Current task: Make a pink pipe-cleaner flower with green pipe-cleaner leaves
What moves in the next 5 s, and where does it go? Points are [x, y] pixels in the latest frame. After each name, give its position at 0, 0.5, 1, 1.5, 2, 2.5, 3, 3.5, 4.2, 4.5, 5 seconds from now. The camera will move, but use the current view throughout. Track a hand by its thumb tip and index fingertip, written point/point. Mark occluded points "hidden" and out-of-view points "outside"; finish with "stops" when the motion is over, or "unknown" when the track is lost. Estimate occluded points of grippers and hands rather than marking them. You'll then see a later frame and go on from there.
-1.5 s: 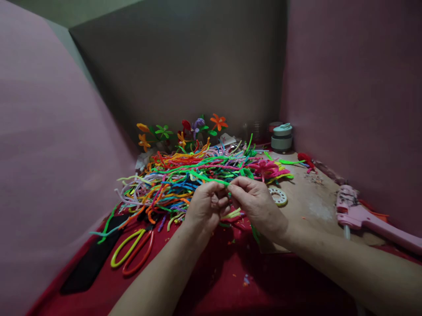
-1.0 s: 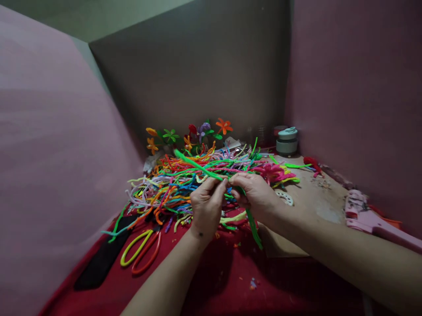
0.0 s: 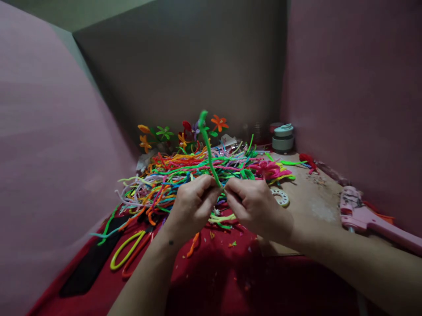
bunch of green pipe cleaners: [220, 186] [222, 190] [222, 188] [221, 188] [214, 195] [221, 190] [219, 187] [218, 194] [214, 200] [216, 201] [213, 204]
left hand: [221, 190]/[214, 200] [204, 180]/[203, 186] [214, 191]/[219, 183] [222, 191]/[217, 201] [214, 179]/[210, 196] [220, 188]/[214, 197] [217, 189]/[217, 199] [215, 189]/[208, 197] [216, 199]/[204, 205] [218, 197]/[206, 204] [207, 191]/[199, 199]
right hand: [228, 193]/[230, 203] [228, 196]/[227, 205] [226, 188]/[231, 197] [226, 202]/[231, 213] [221, 203]/[227, 218] [223, 193]/[229, 206] [218, 192]/[225, 205] [217, 201]/[220, 208] [215, 204]/[216, 212] [220, 204]/[222, 205] [214, 215]/[216, 219]

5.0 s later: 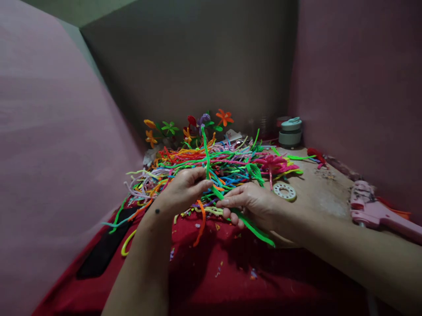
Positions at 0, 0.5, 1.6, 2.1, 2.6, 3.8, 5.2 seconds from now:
bunch of green pipe cleaners: [219, 195] [213, 197] [233, 216] [242, 208] [242, 212] [248, 211] [234, 199]
left hand: [213, 183]/[205, 190] [213, 192]/[201, 199] [226, 181]/[223, 186] [225, 181]/[224, 186] [225, 180]/[223, 185] [228, 179]/[228, 185] [223, 174]/[218, 182]
right hand: [220, 206]/[222, 210] [224, 191]/[216, 189] [225, 191]/[228, 197] [225, 187]/[229, 193] [222, 195]/[224, 199] [224, 193]/[228, 199] [225, 192]/[224, 201]

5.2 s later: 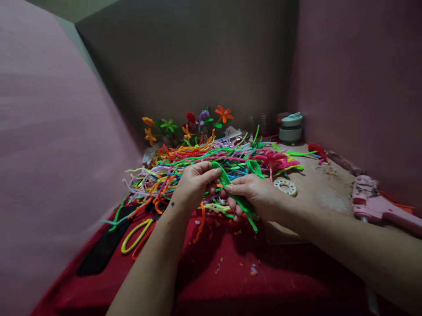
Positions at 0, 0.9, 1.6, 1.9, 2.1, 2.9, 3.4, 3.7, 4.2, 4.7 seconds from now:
bunch of green pipe cleaners: [233, 195] [229, 184] [234, 196] [237, 201] [242, 200] [241, 203] [236, 194] [233, 185] [226, 182] [222, 177]
left hand: [222, 170]/[216, 178] [223, 173]/[222, 176] [229, 171]/[224, 179] [231, 175]/[222, 182] [231, 173]/[223, 183] [226, 172]/[220, 176] [219, 164]/[217, 168] [232, 172]/[221, 185] [221, 166]/[212, 178] [229, 173]/[221, 185]

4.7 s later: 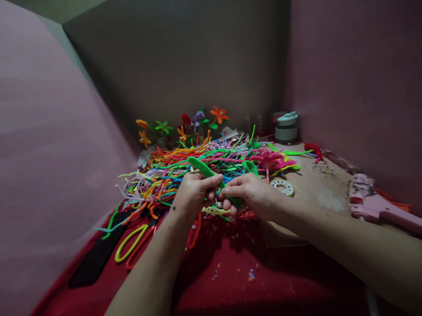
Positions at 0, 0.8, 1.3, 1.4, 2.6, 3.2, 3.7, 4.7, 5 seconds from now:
bunch of green pipe cleaners: [218, 180] [238, 198] [240, 202] [235, 194] [228, 189] [223, 182] [230, 184] [238, 193] [229, 170]
left hand: [224, 176]/[216, 189] [227, 191]/[235, 190] [224, 195]/[227, 202] [222, 193]/[225, 201] [223, 190]/[224, 197] [193, 166]/[196, 159] [229, 187]/[229, 190] [228, 193]/[231, 202] [221, 177]/[224, 180]
right hand: [222, 193]/[221, 200] [230, 197]/[229, 201] [232, 200]/[236, 208] [231, 191]/[237, 201] [229, 193]/[233, 202] [232, 185]/[239, 195] [230, 189]/[241, 197] [236, 191]/[238, 195] [223, 178]/[224, 181]

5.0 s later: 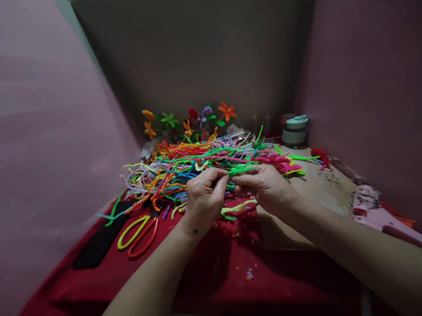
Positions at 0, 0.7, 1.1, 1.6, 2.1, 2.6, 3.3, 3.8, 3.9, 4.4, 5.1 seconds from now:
bunch of green pipe cleaners: [236, 171] [240, 179] [235, 190] [222, 168] [225, 177] [224, 180] [224, 183] [224, 184] [224, 185] stops
left hand: [227, 177]/[230, 180] [229, 181]/[233, 186] [229, 185]/[234, 177] [225, 166]/[225, 175] [227, 169]/[223, 177] [219, 165]/[211, 177] [209, 163]/[200, 174] [212, 162]/[206, 170] [211, 164]/[206, 174] [216, 165]/[209, 177] [232, 178]/[221, 190]
right hand: [230, 179]/[231, 181] [237, 171]/[232, 177] [232, 188]/[235, 193] [234, 173]/[235, 181] [230, 182]/[234, 194] [230, 187]/[238, 199] [231, 191]/[239, 201] [230, 192]/[236, 202] [231, 193]/[238, 204] [231, 193]/[241, 204] [229, 190]/[229, 197]

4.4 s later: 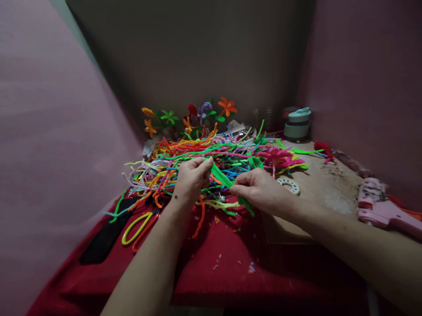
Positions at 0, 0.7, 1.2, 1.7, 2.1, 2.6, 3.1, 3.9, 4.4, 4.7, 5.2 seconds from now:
bunch of green pipe cleaners: [227, 182] [229, 180] [229, 181] [227, 180] [227, 182] [226, 178] [225, 174] [236, 183] [234, 180] [234, 178] [230, 173]
left hand: [216, 160]/[210, 172] [233, 172]/[222, 185] [233, 173]/[225, 180] [230, 172]/[222, 179] [231, 175]/[220, 183] [228, 171]/[218, 179] [216, 160]/[209, 148] [233, 187]/[234, 191] [234, 184]/[234, 187] [233, 182]/[234, 185] [234, 177]/[230, 179]
right hand: [232, 188]/[243, 198] [230, 185]/[231, 192] [233, 189]/[236, 191] [229, 187]/[229, 192] [229, 190]/[231, 194] [230, 185]/[237, 193] [233, 181]/[239, 190] [232, 178]/[238, 191] [236, 182]/[237, 187] [235, 181]/[235, 182] [233, 174]/[237, 177]

